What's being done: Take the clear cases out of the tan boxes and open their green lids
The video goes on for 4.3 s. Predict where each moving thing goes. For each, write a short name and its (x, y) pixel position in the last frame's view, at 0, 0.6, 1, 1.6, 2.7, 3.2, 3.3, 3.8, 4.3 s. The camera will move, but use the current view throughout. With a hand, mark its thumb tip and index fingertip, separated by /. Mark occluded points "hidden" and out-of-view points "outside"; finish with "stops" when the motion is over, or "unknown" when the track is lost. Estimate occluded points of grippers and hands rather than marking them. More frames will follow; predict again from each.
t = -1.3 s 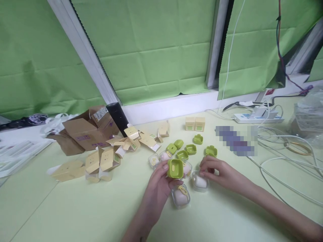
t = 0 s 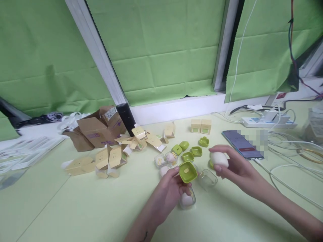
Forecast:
green square lid: (188, 172) (193, 177) (192, 182) (193, 181) (192, 183) (189, 184) (190, 185) (195, 188) (190, 184)
white egg-shaped sponge: (220, 160) (202, 183) (200, 193) (201, 191) (196, 191) (191, 196) (192, 196) (197, 199) (190, 191)
left hand: (180, 166)/(191, 170) (195, 181)/(202, 182) (196, 185)/(204, 181) (199, 191)/(204, 185) (195, 188)/(201, 179) (204, 202)/(193, 181) (205, 204)/(195, 184) (207, 206)/(200, 188) (202, 190)/(194, 186)
right hand: (216, 166)/(210, 150) (199, 193)/(197, 180) (200, 199)/(189, 191) (203, 199)/(191, 194) (200, 203)/(191, 182) (205, 198)/(195, 183) (205, 199)/(196, 187) (207, 201)/(203, 199) (200, 201)/(194, 177)

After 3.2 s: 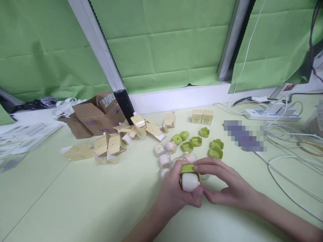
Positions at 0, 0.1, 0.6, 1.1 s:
green square lid: (189, 171) (190, 172) (194, 175) (189, 171)
left hand: (202, 188)/(193, 168) (204, 190)/(194, 171) (205, 192)/(199, 175) (202, 177)/(193, 173)
right hand: (204, 184)/(195, 171) (204, 186)/(196, 174) (205, 188)/(201, 185) (199, 187)/(194, 165)

